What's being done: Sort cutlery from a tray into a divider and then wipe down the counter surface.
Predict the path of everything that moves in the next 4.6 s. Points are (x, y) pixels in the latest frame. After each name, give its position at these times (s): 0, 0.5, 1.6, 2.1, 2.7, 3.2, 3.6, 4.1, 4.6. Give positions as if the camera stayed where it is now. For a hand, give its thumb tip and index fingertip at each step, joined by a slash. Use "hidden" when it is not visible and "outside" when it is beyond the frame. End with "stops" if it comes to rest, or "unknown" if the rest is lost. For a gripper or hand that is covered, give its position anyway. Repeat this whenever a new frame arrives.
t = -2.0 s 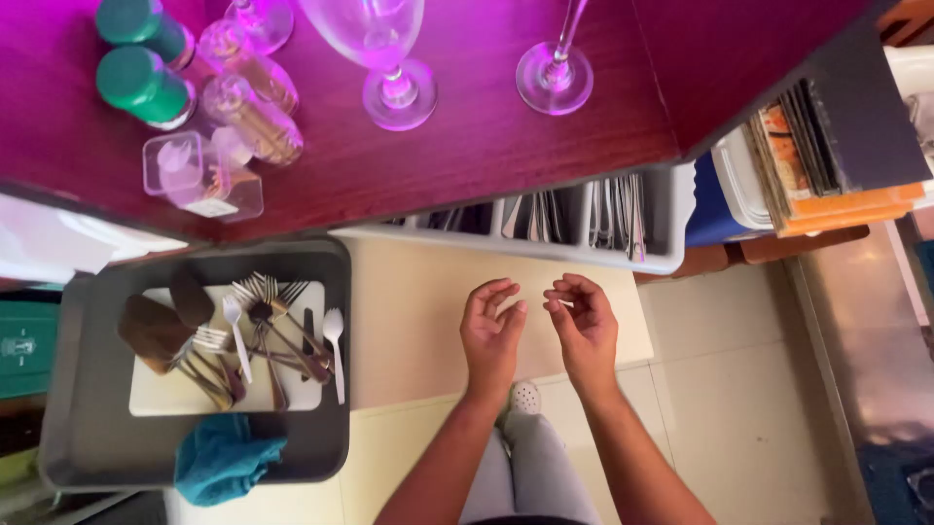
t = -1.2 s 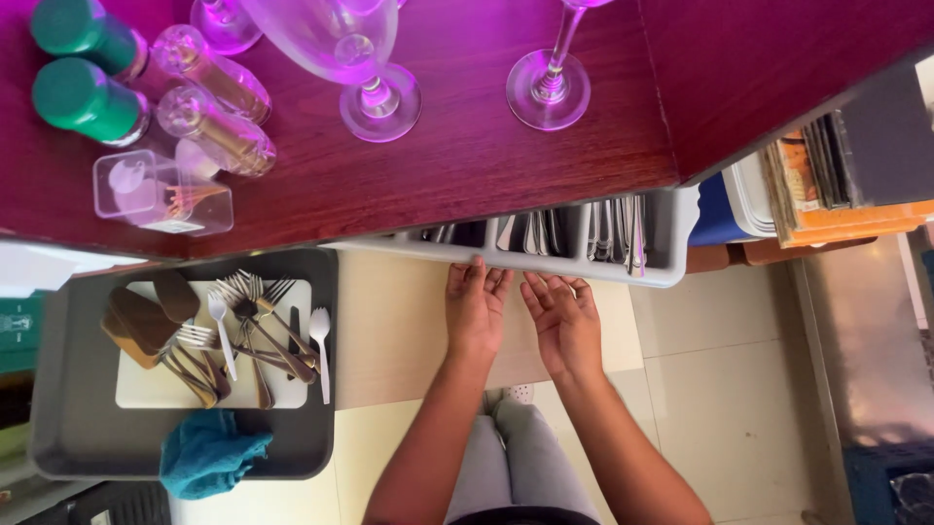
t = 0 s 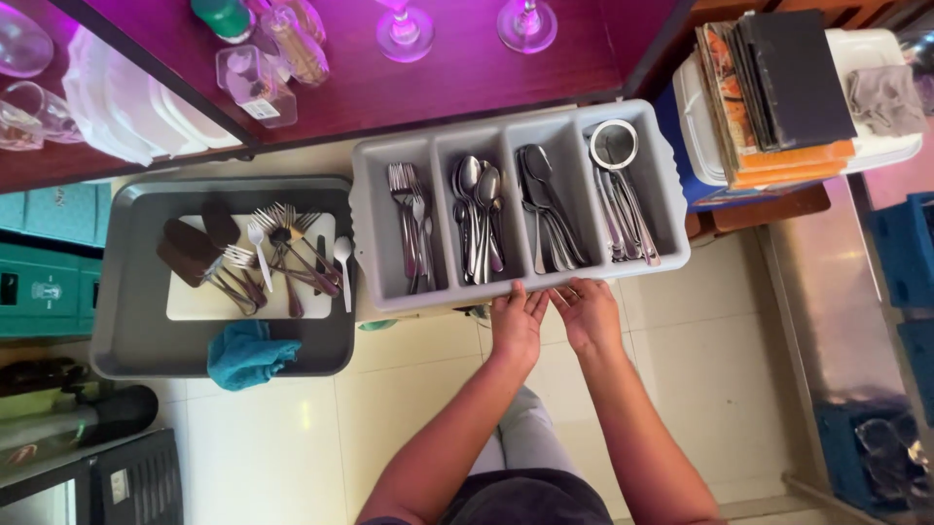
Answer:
gray plastic cutlery divider: (518, 207) (520, 226) (501, 234) stops
white plastic spork: (260, 251) (260, 251) (260, 251) (260, 251) (260, 251) (260, 251) (234, 249) (268, 239) (383, 241)
left hand: (515, 282)/(520, 278) (519, 303)/(522, 300) (402, 391)/(360, 354) (251, 358)/(234, 342) (214, 328)/(206, 315) (205, 295)/(198, 279) (197, 292)/(190, 276) (232, 297)/(227, 274) (327, 299)/(312, 263)
right hand: (577, 282)/(580, 276) (586, 303)/(581, 302) (429, 336)/(410, 322) (293, 335)/(276, 323) (247, 299)/(248, 285) (230, 286)/(230, 274) (244, 287)/(245, 273) (271, 285)/(273, 285) (386, 283)/(390, 288)

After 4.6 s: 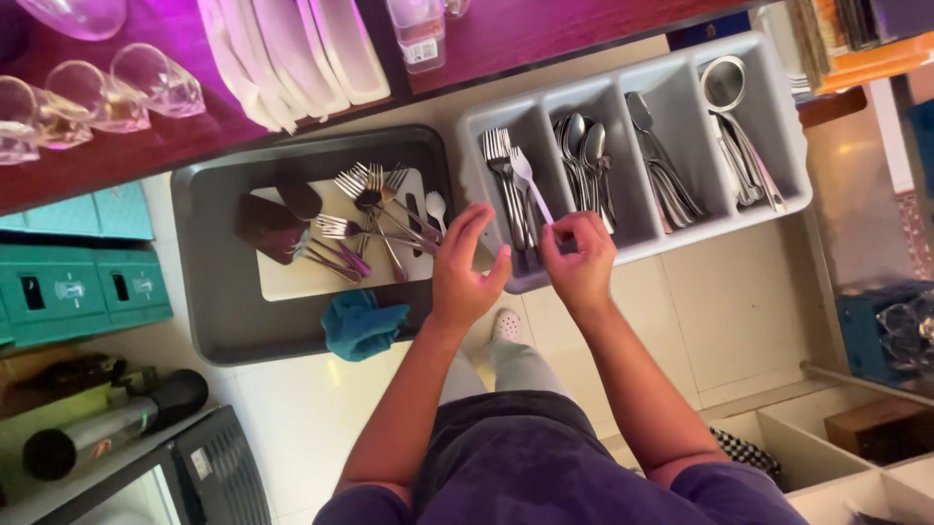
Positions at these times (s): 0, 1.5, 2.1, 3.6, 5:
white plastic spork: (530, 181) (486, 197) (486, 197) hidden hidden
white plastic spork: (438, 213) (436, 218) (433, 202) (502, 176) (502, 176)
left hand: (504, 249)/(489, 211) (399, 264)/(392, 239) (404, 265)/(403, 247) (381, 281)/(366, 259) (356, 263)/(347, 243)
right hand: (548, 226)/(557, 230) (440, 262)/(436, 245) (438, 252)/(443, 250) (419, 255)/(423, 240) (389, 233)/(392, 226)

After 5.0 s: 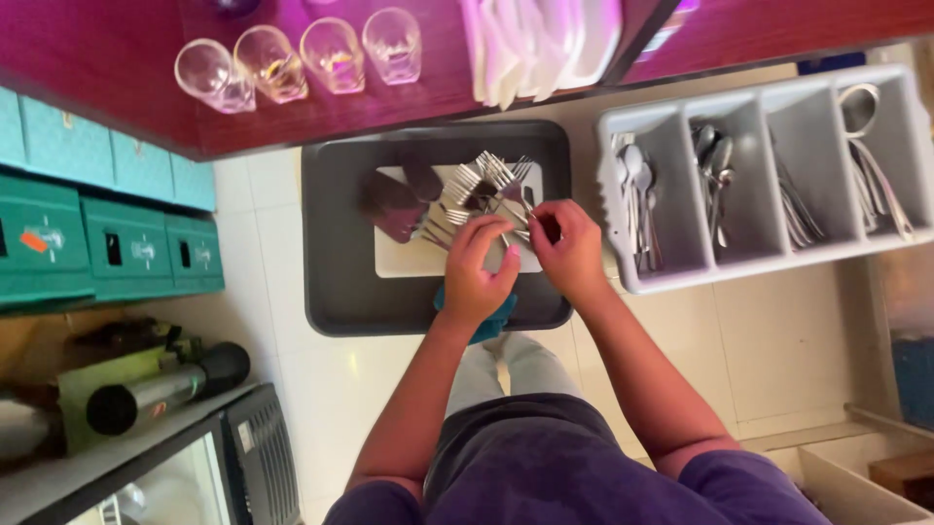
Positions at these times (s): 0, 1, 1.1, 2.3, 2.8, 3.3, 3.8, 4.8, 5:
small metal fork: (518, 195) (682, 178) (683, 184) hidden hidden hidden hidden hidden hidden
metal fork: hidden hidden hidden (492, 180) (582, 169) (682, 151) (690, 151) hidden hidden
left hand: (512, 248)/(509, 226) (676, 224)/(675, 203) (668, 223)/(666, 201) (477, 245)/(470, 222) (566, 230)/(567, 205) (695, 205)/(699, 178) (657, 205)/(654, 175) (458, 234)/(449, 211) (463, 236)/(454, 213)
right hand: (532, 222)/(537, 215) (674, 212)/(682, 188) (676, 211)/(683, 190) (502, 211)/(504, 206) (598, 213)/(603, 204) (695, 189)/(691, 177) (677, 202)/(684, 179) (468, 210)/(483, 207) (476, 209)/(493, 205)

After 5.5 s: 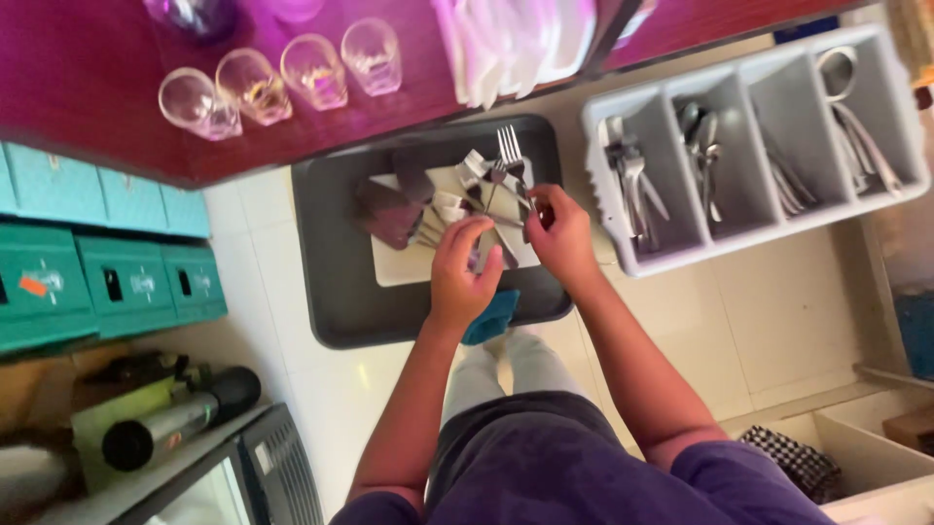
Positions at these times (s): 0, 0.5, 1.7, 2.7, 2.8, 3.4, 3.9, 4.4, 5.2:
metal fork: (518, 172) (673, 155) (628, 170) hidden hidden hidden hidden hidden hidden
metal fork: hidden (526, 202) (477, 212) (499, 176) (534, 172) (643, 154) (632, 151) hidden hidden
left hand: (496, 249)/(489, 223) (641, 210)/(640, 183) (523, 249)/(513, 228) (500, 246)/(493, 223) (532, 240)/(526, 216) (656, 212)/(654, 189) (644, 220)/(640, 197) (530, 257)/(519, 237) (481, 253)/(472, 233)
right hand: (532, 212)/(531, 194) (659, 199)/(662, 179) (519, 234)/(514, 212) (526, 209)/(528, 199) (561, 212)/(562, 198) (653, 195)/(649, 175) (645, 196)/(643, 185) (531, 230)/(523, 214) (498, 227)/(494, 219)

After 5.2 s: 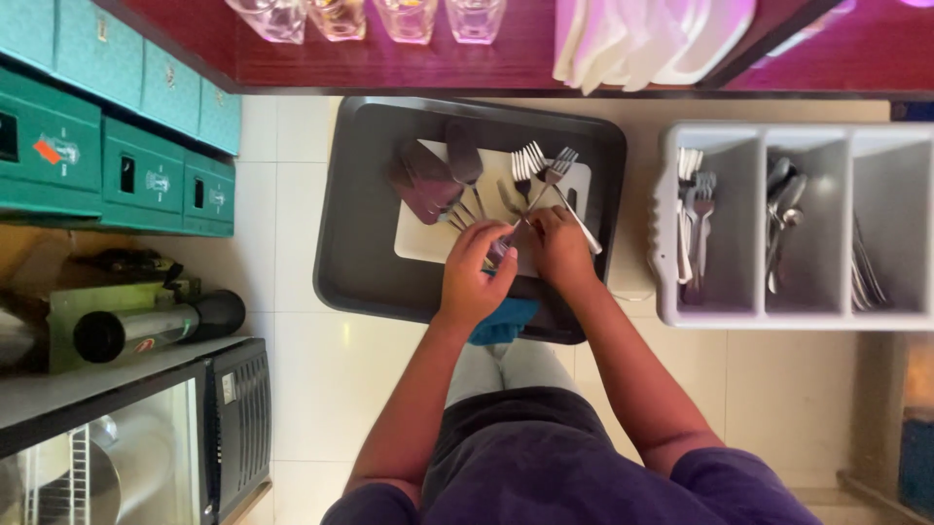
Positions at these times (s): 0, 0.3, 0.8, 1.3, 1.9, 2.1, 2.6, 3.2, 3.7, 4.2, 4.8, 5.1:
metal fork: (522, 216) (514, 215) (577, 201) (742, 199) (771, 198) hidden hidden hidden hidden hidden hidden hidden
metal fork: (544, 187) (544, 187) (544, 187) (544, 187) (544, 187) (544, 187) (544, 187) (541, 181) (544, 180) (604, 197) (728, 206) (733, 204)
left hand: (511, 252)/(507, 228) (512, 253)/(510, 230) (565, 267)/(566, 242) (728, 257)/(736, 229) (741, 239)/(750, 215) (715, 263)/(723, 235) (551, 261)/(551, 233) (516, 250)/(515, 224) (513, 246)/(514, 222) (582, 266)/(590, 239) (731, 265)/(741, 237) (743, 268)/(748, 243)
right hand: (532, 228)/(531, 219) (523, 241)/(532, 237) (578, 242)/(586, 227) (717, 247)/(731, 224) (731, 237)/(738, 236) (709, 248)/(716, 240) (556, 240)/(562, 225) (506, 235)/(510, 226) (529, 232)/(541, 228) (602, 260)/(611, 231) (728, 256)/(740, 226) (730, 255)/(745, 226)

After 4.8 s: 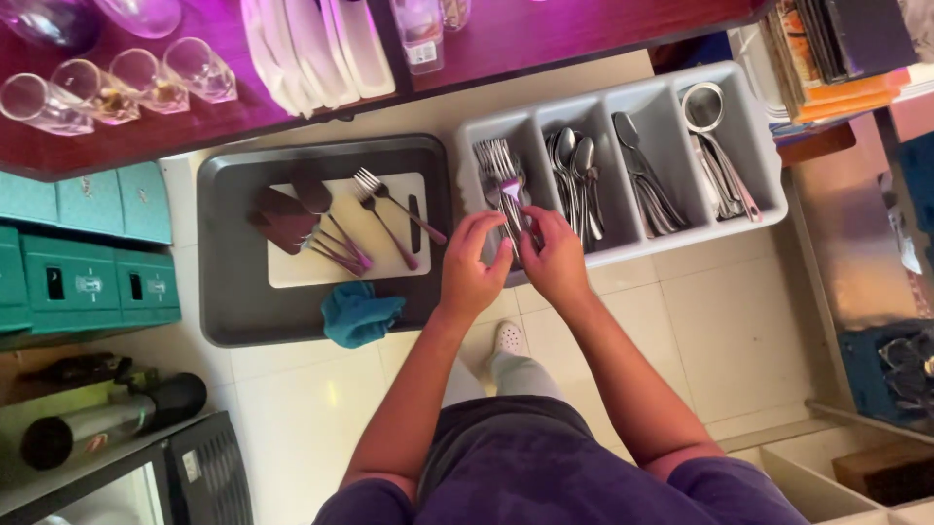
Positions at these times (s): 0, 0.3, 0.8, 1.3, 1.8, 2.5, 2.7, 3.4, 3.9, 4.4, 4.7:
metal fork: (388, 230) (388, 230) (388, 230) (388, 230) (369, 223) (470, 195) (506, 188) (490, 170) hidden hidden hidden
metal fork: (401, 207) (401, 207) (401, 207) (401, 207) (401, 207) (401, 207) (401, 207) (401, 207) (393, 203) (406, 206) (428, 194)
left hand: (507, 243)/(503, 219) (521, 242)/(516, 221) (452, 257)/(443, 237) (357, 268)/(341, 242) (353, 266)/(337, 240) (470, 240)/(462, 210) (506, 234)/(499, 203) (465, 236)/(453, 207) (372, 237)/(356, 212) (369, 233)/(360, 213) (404, 228)/(394, 205)
right hand: (526, 235)/(526, 208) (529, 233)/(535, 207) (455, 254)/(451, 234) (376, 255)/(376, 241) (383, 252)/(385, 244) (482, 231)/(485, 220) (520, 225)/(520, 210) (467, 229)/(466, 208) (390, 229)/(389, 207) (399, 228)/(399, 222) (425, 224)/(424, 201)

